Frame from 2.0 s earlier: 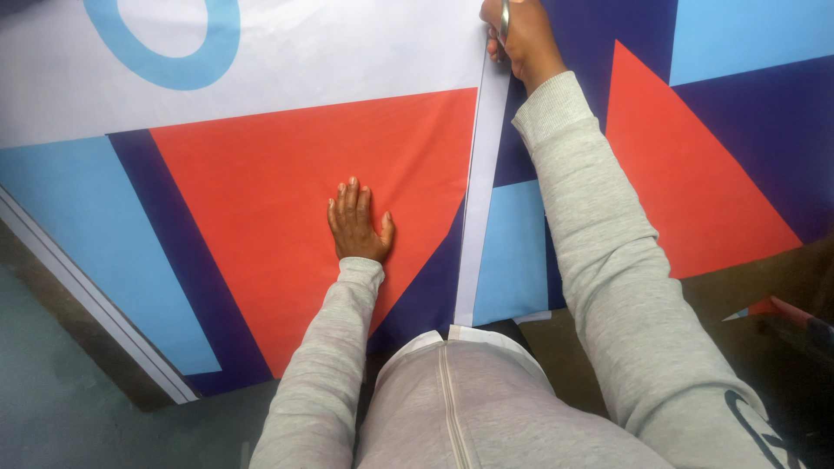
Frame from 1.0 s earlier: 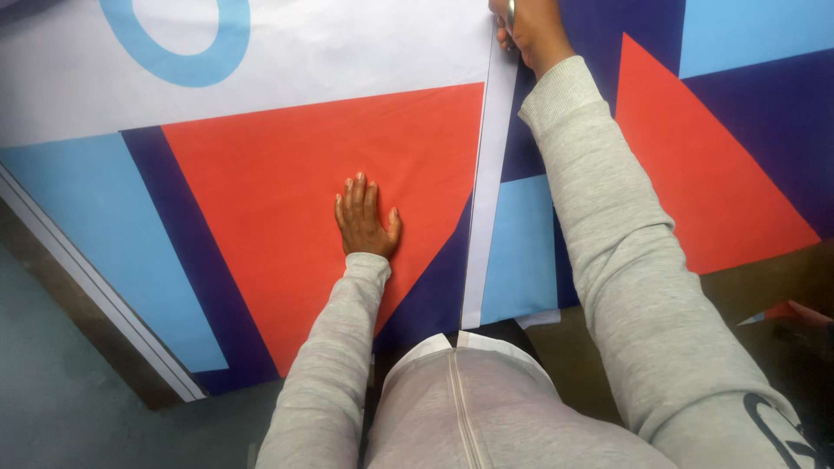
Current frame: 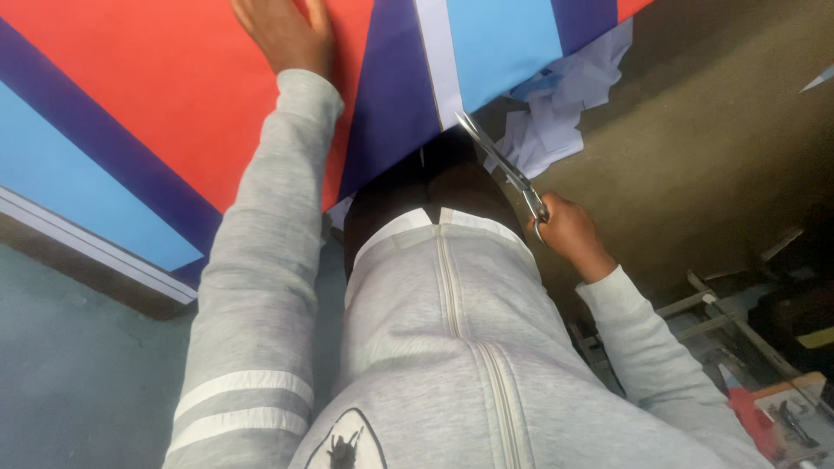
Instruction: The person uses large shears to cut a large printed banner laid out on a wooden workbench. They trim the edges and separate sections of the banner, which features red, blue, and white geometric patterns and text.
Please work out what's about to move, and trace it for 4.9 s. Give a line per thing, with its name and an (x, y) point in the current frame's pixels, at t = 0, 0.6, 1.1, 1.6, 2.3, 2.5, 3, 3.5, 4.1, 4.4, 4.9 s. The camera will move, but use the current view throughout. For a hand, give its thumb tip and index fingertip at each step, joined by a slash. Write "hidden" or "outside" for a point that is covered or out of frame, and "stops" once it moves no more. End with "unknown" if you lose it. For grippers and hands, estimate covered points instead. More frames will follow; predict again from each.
large metal shears: (508, 169) (469, 165) (465, 158) (466, 156) (463, 152) (459, 132) (456, 121) (453, 94) (448, 57) (445, 40) (440, 7)
red, blue and white printed banner: (339, 78) (338, 98) (338, 91) (338, 87) (338, 84) (337, 85) (339, 81) (343, 79) (347, 72) (348, 66) (354, 59)
right hand: (534, 229)/(546, 227) (466, 217)/(470, 218) (462, 206)/(471, 210) (461, 205)/(470, 210) (457, 197)/(469, 205) (453, 183)/(465, 188) (452, 175)/(462, 182) (448, 150)/(458, 158) (443, 117)/(452, 126) (441, 103)/(450, 111) (437, 76)/(448, 87)

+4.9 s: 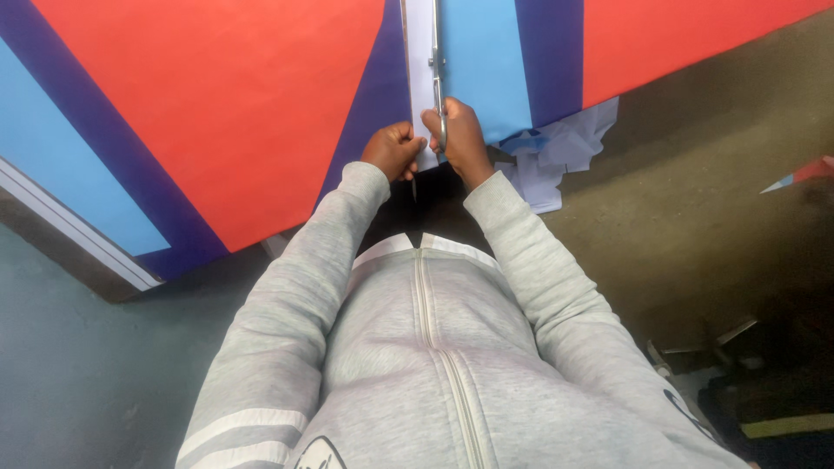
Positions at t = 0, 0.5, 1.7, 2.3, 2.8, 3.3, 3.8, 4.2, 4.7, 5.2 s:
large metal shears: (437, 63) (434, 25) outside outside outside outside outside outside outside outside
red, blue and white printed banner: (358, 89) (364, 84) (372, 73) (372, 70) (374, 65) (372, 51) (377, 40) (380, 30) (384, 20) (384, 7)
left hand: (426, 148)/(424, 153) (425, 149)/(416, 158) (424, 150)/(414, 159) (424, 150)/(415, 159) (424, 151)/(414, 161) (422, 154)/(414, 165) (423, 156)/(410, 165) (422, 159)/(414, 170) (423, 159)/(412, 169) (424, 159)/(419, 171)
right hand: (426, 120)/(434, 131) (426, 88)/(435, 96) (422, 20)/(434, 28) (422, 20)/(436, 26) outside outside outside outside outside outside

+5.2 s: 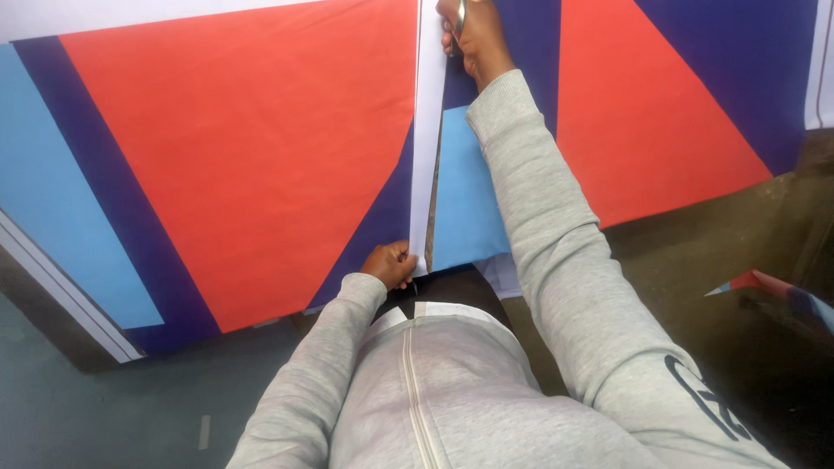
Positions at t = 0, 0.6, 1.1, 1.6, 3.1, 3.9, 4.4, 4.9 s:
large metal shears: (459, 18) outside outside outside (468, 221) (477, 366) (506, 440) (530, 406)
red, blue and white printed banner: (396, 143) (399, 129) (399, 115) (401, 115) (370, 145) (334, 173) (508, 152) (508, 152)
left hand: (416, 265)/(410, 276) (414, 266)/(411, 277) (412, 267)/(418, 273) (413, 268)/(412, 278) (417, 261)/(420, 258) (427, 288)/(422, 283) (382, 346)/(375, 335) (422, 294)/(431, 289)
right hand: (439, 15)/(449, 16) outside outside outside (451, 267)/(460, 272) (468, 401)/(470, 405) (491, 451)/(481, 456) (516, 420)/(504, 424)

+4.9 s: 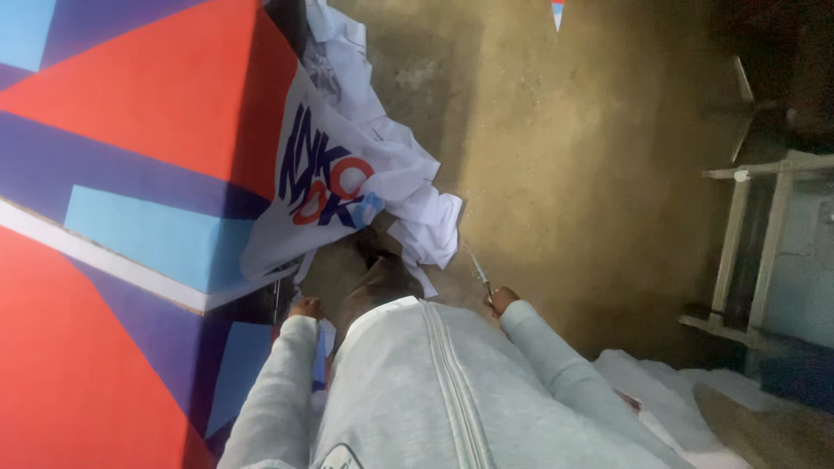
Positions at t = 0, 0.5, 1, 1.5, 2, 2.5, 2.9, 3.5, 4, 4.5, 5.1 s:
large metal shears: (483, 280) (493, 220) (470, 99) outside outside (310, 0) (317, 5) (314, 6) (302, 4) (287, 3) (282, 1)
red, blue and white printed banner: (117, 228) (117, 228) (117, 228) (117, 228) (117, 228) (241, 130) (259, 127) (245, 106) (232, 88) (219, 70) (198, 48)
left hand: (306, 329)/(316, 318) (330, 215)/(331, 218) (350, 181)/(352, 189) (348, 57)/(347, 63) (314, 6)/(315, 16) outside (280, 10)/(293, 21) (280, 9)/(295, 14) (282, 8)/(295, 13) (288, 11)/(295, 13) (291, 9)/(299, 13)
right hand: (491, 302)/(488, 317) (493, 245)/(494, 259) (493, 114)/(500, 124) outside outside (349, 7)/(353, 6) (349, 12)/(355, 7) (346, 12)/(351, 6) (332, 13)/(338, 10) (318, 13)/(324, 9) (313, 11)/(320, 7)

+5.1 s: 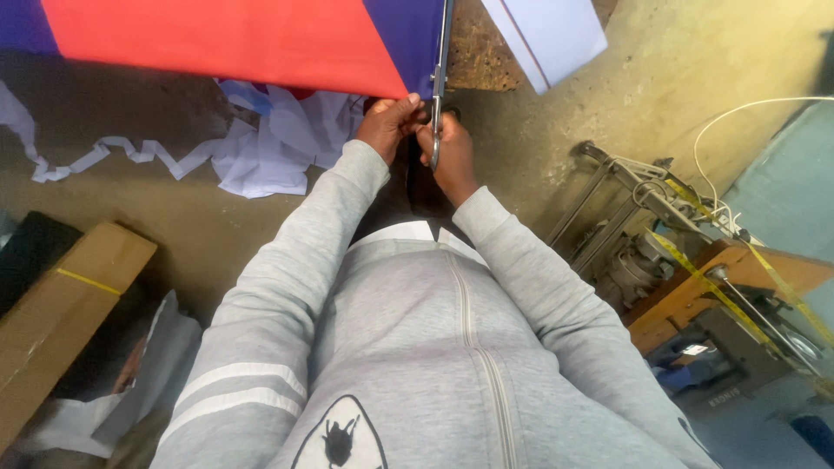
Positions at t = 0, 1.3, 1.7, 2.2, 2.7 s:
large metal shears: (439, 78) (449, 33) (461, 32) (466, 28) (459, 31)
red, blue and white printed banner: (241, 42) (227, 15) (227, 15) (227, 15) outside
left hand: (426, 96)/(426, 101) (423, 117)/(424, 124) (462, 136)/(472, 109) (471, 138)/(468, 136) (461, 131)/(458, 129)
right hand: (421, 131)/(427, 139) (432, 94)/(436, 103) (448, 100)/(451, 109) (455, 97)/(464, 114) (442, 97)/(448, 110)

